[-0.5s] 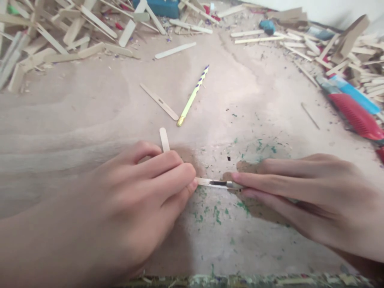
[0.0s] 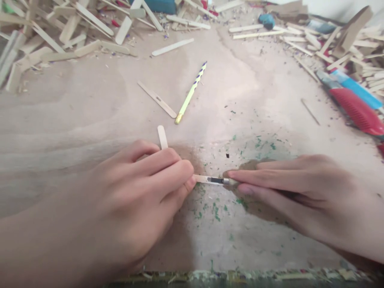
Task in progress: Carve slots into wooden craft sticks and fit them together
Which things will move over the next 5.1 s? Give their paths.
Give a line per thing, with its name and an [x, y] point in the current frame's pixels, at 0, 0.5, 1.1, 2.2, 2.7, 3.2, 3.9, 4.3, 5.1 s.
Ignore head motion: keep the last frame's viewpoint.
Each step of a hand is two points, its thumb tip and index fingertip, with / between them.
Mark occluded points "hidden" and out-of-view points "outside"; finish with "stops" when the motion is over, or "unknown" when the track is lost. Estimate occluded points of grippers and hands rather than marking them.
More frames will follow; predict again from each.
right hand: [242, 188]/[224, 185] [242, 190]/[224, 186] [253, 186]/[228, 177] [246, 190]/[227, 182] [245, 189]/[226, 184] [239, 186]/[221, 179] [240, 189]/[224, 183] [240, 187]/[225, 183] [250, 189]/[233, 181]

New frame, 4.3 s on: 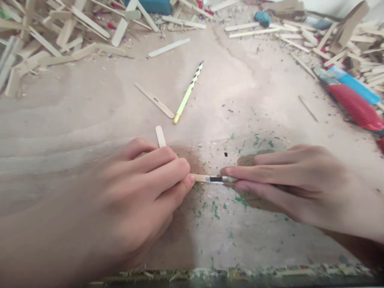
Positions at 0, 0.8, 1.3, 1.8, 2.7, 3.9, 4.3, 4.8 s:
craft knife with metal handle: [229, 180] [235, 180] [235, 175] [242, 176] [237, 177] [232, 175] stops
wooden craft stick with small notch: [204, 178] [205, 180] [205, 181] [209, 169] [206, 179] stops
right hand: [239, 185]/[224, 181] [248, 187]/[231, 179] [256, 180]/[233, 169] [270, 182]/[239, 173] [263, 192]/[237, 174] [251, 174]/[228, 176] [248, 176]/[224, 176] [250, 178]/[225, 175]

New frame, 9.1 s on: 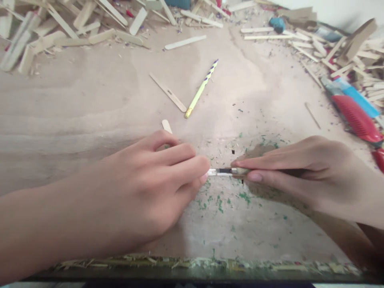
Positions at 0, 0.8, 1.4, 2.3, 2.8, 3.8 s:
left hand: [194, 187]/[182, 194] [193, 187]/[183, 192] [194, 190]/[182, 196] [193, 189]/[183, 195] [195, 191]/[180, 198] [189, 189]/[175, 203]
right hand: [250, 176]/[230, 168] [254, 174]/[231, 168] [252, 174]/[229, 169] [264, 174]/[235, 173] [256, 176]/[237, 168] [256, 177]/[235, 171]

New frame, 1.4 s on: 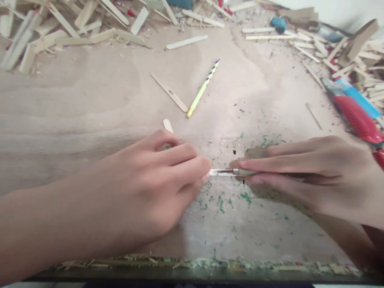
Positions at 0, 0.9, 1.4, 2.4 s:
left hand: [195, 190]/[183, 196] [194, 189]/[184, 195] [197, 191]/[181, 198] [191, 189]/[176, 203]
right hand: [253, 174]/[231, 169] [266, 174]/[236, 173] [258, 177]/[238, 168] [258, 177]/[236, 171]

